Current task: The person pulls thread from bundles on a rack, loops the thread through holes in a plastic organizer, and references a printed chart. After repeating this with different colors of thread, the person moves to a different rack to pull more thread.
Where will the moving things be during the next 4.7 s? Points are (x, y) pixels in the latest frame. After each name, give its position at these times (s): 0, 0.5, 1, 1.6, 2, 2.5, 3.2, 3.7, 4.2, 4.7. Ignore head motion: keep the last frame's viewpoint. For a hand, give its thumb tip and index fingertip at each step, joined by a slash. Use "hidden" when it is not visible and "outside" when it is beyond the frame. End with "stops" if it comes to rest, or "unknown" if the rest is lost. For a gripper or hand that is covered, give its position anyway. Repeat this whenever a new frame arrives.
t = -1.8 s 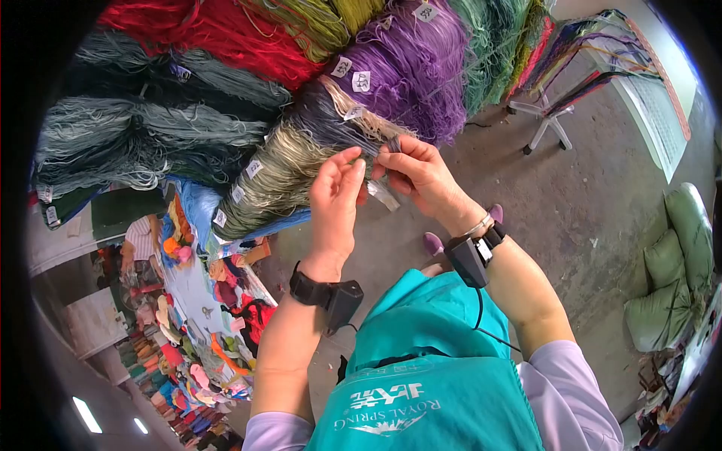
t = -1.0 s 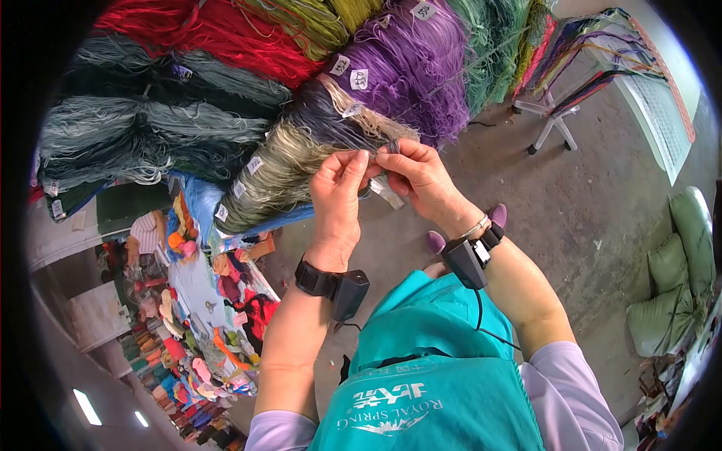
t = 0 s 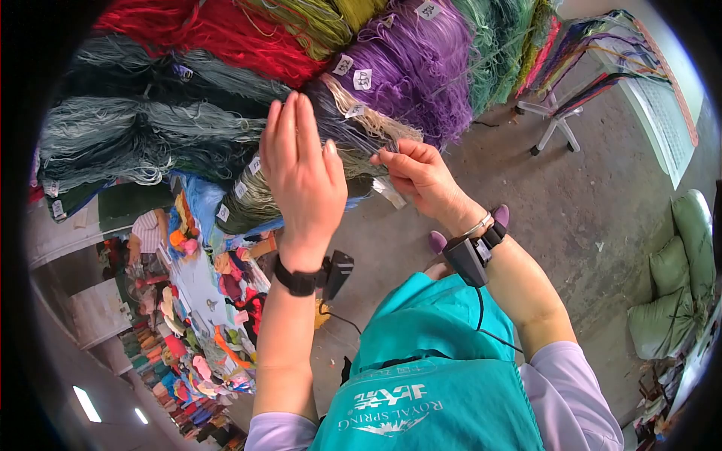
gray-blue thread strands: (387, 147) (539, 217) (503, 175) (375, 139) (401, 144) (534, 193) (702, 259) hidden hidden hidden
right hand: (385, 154)/(383, 162) (604, 277)/(604, 276) (467, 184)/(463, 180) (358, 145)/(360, 144) (385, 155)/(386, 154) (569, 208)/(567, 207) (706, 267)/(705, 272) unknown

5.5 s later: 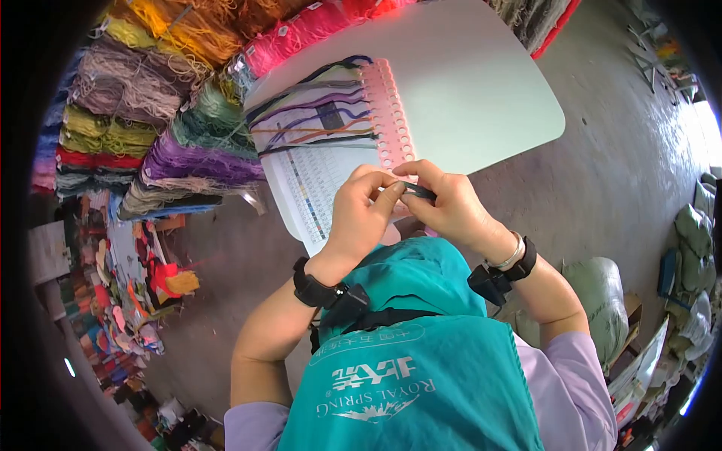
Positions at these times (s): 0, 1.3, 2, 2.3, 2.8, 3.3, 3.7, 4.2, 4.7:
gray-blue thread strands: (415, 191) (421, 157) (383, 163) (400, 161) (406, 160) (326, 162) (338, 171) (343, 168) (307, 159)
pink plastic thread organizer: (390, 122) (375, 130) (370, 133) (370, 131) (368, 127) (362, 130) (361, 132) stops
left hand: (400, 184)/(403, 186) (380, 153)/(387, 154) (341, 152)/(350, 162) (361, 157)/(370, 171) (378, 164)/(382, 146) (200, 172)/(198, 174) (311, 178)/(305, 162) (321, 167)/(316, 161) (212, 152)/(217, 155)
right hand: (409, 202)/(402, 175) (391, 152)/(390, 147) (376, 157)/(386, 148) (367, 156)/(385, 147) (372, 147)/(382, 135) (362, 143)/(377, 136) (378, 160)/(375, 147) (383, 153)/(384, 145) (371, 164)/(372, 145)

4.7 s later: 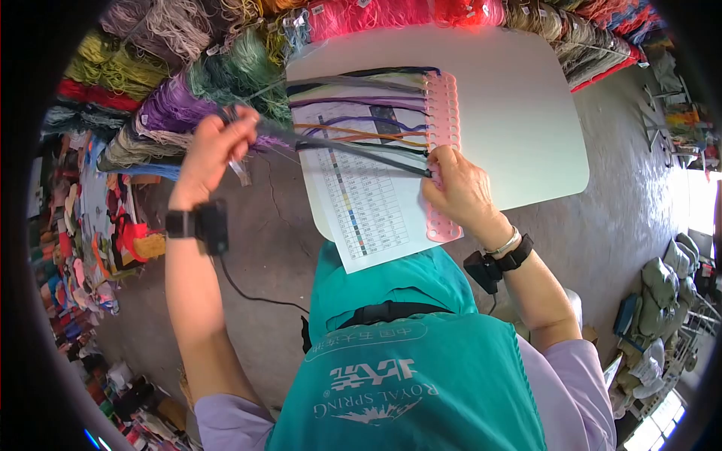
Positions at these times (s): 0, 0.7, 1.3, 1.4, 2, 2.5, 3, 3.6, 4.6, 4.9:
gray-blue thread strands: (338, 147) (383, 119) stops
pink plastic thread organizer: (443, 153) (443, 156) (454, 135) (456, 134) (477, 125) (475, 131) (469, 135) (435, 123) stops
printed color chart: (370, 186) (377, 188) (391, 186) (392, 185) (396, 180) (400, 176) (397, 174) (375, 174) stops
left hand: (250, 116)/(254, 121) (341, 207)/(335, 171) (357, 199)/(349, 157) (357, 198)/(351, 153) (359, 196)/(356, 148) (363, 195)/(369, 169) (351, 191)/(359, 168) (140, 133)/(131, 114) (149, 125)/(146, 99) (149, 126)/(146, 101)
right hand: (431, 179)/(437, 160) (432, 187)/(455, 139) (460, 163)/(479, 124) (462, 163)/(483, 124) (475, 154)/(491, 125) (474, 158)/(489, 131) (470, 158)/(483, 133) (211, 181)/(213, 175) (163, 132)/(168, 126) (161, 131)/(164, 127)

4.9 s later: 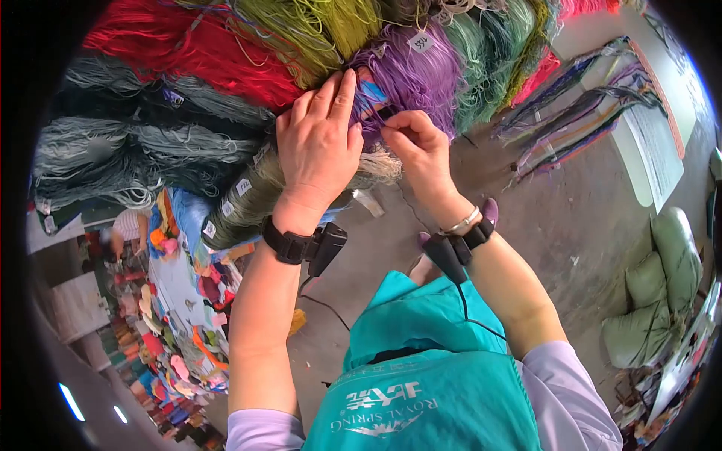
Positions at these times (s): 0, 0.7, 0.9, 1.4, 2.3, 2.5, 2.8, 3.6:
purple thread strands: (378, 116) (383, 121) (389, 123) (494, 221) (380, 123) (390, 117) (394, 115) (380, 118)
right hand: (384, 131)/(385, 126) (394, 134)/(388, 137) (395, 136)/(386, 138) (557, 284)/(557, 282) (365, 129)/(369, 119) (382, 129)/(382, 127) (390, 123)/(391, 124) (368, 125)/(374, 119)

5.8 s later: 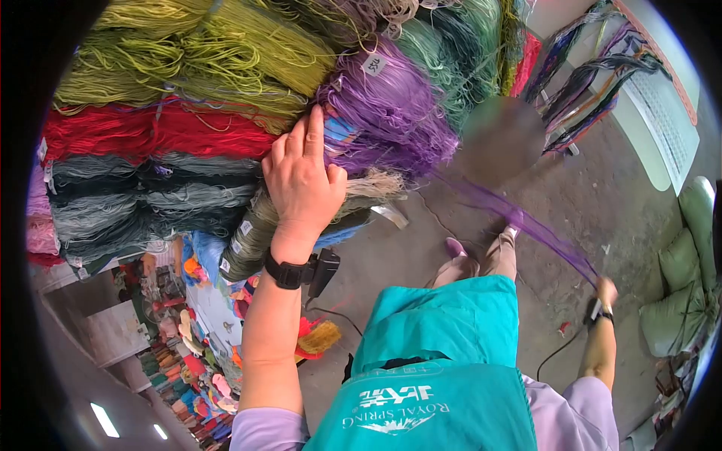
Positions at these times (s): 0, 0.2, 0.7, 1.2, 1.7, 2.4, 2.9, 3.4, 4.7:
purple thread strands: (536, 231) (592, 298) (447, 180) (393, 136) (411, 122) (367, 128) (396, 127) (437, 161) (638, 280)
left hand: (328, 164)/(319, 107) (335, 161)/(320, 105) (360, 126)/(338, 102) (336, 129)/(335, 106) (339, 130)/(342, 97) (338, 132)/(347, 94) (339, 135)/(342, 88) (342, 135)/(341, 85) (428, 149)/(436, 135)
right hand: (598, 282)/(598, 279) (619, 305)/(616, 310) (440, 192)/(439, 190) (378, 144)/(376, 136) (395, 123)/(401, 123) (360, 134)/(370, 127) (381, 138)/(384, 135) (450, 171)/(449, 172) (680, 323)/(680, 323)

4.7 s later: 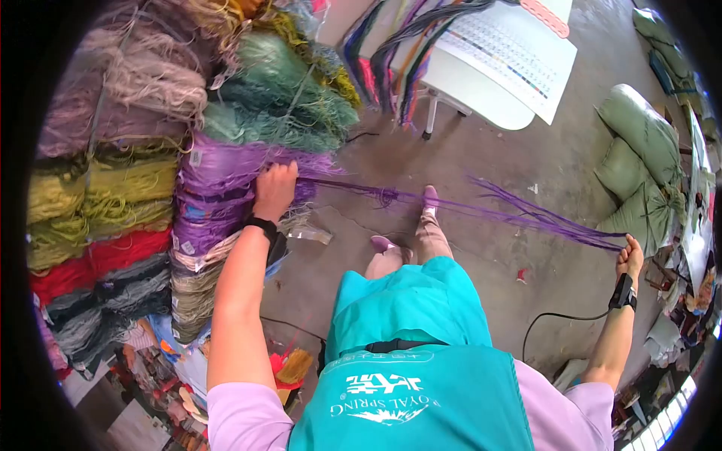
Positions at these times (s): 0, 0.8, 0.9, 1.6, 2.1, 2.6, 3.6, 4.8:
purple thread strands: (541, 221) (571, 199) (569, 196) (603, 176) (605, 175) (618, 198) (608, 155) (618, 164)
left hand: (287, 184)/(292, 167) (408, 186)/(411, 177) (401, 192)/(406, 188) (329, 223)/(318, 205) (308, 183)/(321, 185) (321, 268)/(322, 268) (602, 126)/(605, 133) (622, 157)/(617, 146)
right hand: (630, 236)/(629, 236) (658, 201)/(654, 196) (659, 194)/(655, 188) (681, 153)/(677, 145) (686, 180)/(684, 176) (671, 172)/(665, 169) (613, 163)/(603, 174) (627, 161)/(621, 161)

